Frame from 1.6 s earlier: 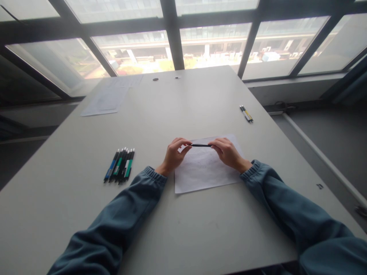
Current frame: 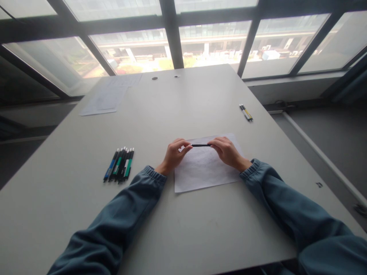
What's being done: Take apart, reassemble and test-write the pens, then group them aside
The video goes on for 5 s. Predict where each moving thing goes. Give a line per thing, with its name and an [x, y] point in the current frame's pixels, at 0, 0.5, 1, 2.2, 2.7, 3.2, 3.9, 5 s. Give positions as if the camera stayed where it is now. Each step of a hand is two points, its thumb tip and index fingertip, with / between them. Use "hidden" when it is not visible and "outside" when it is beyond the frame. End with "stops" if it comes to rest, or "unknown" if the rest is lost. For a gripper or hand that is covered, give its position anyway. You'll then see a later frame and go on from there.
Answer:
black pen: [204, 145] [203, 145] [203, 146] [204, 146] [204, 146] [204, 145] [220, 147] [226, 139]
right hand: [211, 146]/[207, 146] [211, 145]/[208, 146] [211, 146]/[207, 146] [212, 145]/[208, 146] [213, 146]/[208, 148] [211, 145]/[209, 146] [224, 131]/[221, 137] [238, 126]/[221, 129]

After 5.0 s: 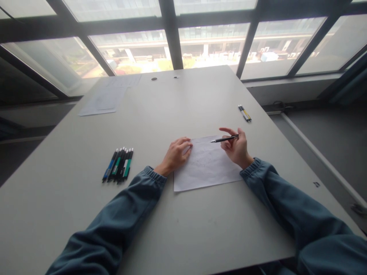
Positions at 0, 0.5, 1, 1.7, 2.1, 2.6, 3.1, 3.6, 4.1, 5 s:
black pen: [225, 139] [226, 141] [231, 139] [225, 142] [225, 141] [230, 140] [211, 149] [204, 141] [201, 142] [198, 140]
left hand: [190, 150]/[193, 147] [196, 159]/[200, 149] [197, 159]/[200, 149] unknown
right hand: [238, 126]/[221, 129] [216, 137]/[215, 135] [214, 139]/[219, 144] [212, 145]/[217, 147] [214, 144]/[218, 147] [215, 138]/[219, 139] [208, 151]/[208, 149] [221, 134]/[213, 139] [217, 139]/[211, 141] [213, 143]/[211, 144]

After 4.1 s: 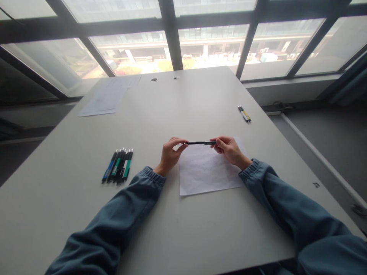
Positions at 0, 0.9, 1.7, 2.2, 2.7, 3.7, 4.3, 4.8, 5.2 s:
black pen: [200, 143] [198, 141] [218, 125] [241, 121] [241, 118] [239, 115] stops
left hand: [188, 144]/[187, 143] [183, 140]/[183, 138] [173, 135]/[180, 135] [175, 135]/[182, 139] [180, 138]/[184, 142] stops
right hand: [216, 139]/[211, 141] [212, 143]/[210, 144] [232, 131]/[231, 132] [251, 129]/[250, 131] [245, 127]/[245, 129] [245, 123]/[244, 125] stops

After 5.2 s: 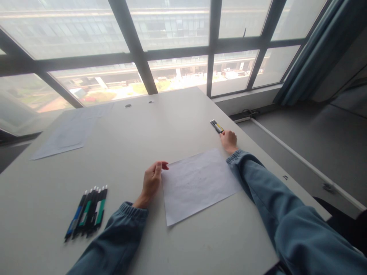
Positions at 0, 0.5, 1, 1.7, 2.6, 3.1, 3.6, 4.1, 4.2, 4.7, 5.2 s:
blue pen with black grip: [76, 217] [76, 217] [76, 217] [76, 217] [76, 217] [76, 217] [76, 217] [74, 221] [67, 215] [156, 172] [183, 166]
left hand: [160, 162]/[167, 165] [160, 163]/[167, 165] [161, 163]/[168, 166] [159, 162]/[167, 165] [168, 165]/[173, 168] [164, 171]/[165, 165] [84, 195]/[80, 192] [84, 200]/[80, 197] [72, 197]/[70, 193] [142, 166]/[137, 164] [170, 171]/[169, 167]
right hand: [221, 134]/[221, 136] [220, 135]/[221, 137] [208, 143]/[207, 145] [197, 158]/[197, 162] [198, 158]/[198, 162] [197, 159]/[197, 163] [193, 161]/[193, 163] [193, 160]/[193, 163] [194, 161]/[193, 163] [190, 162]/[187, 161] [199, 161]/[199, 159]

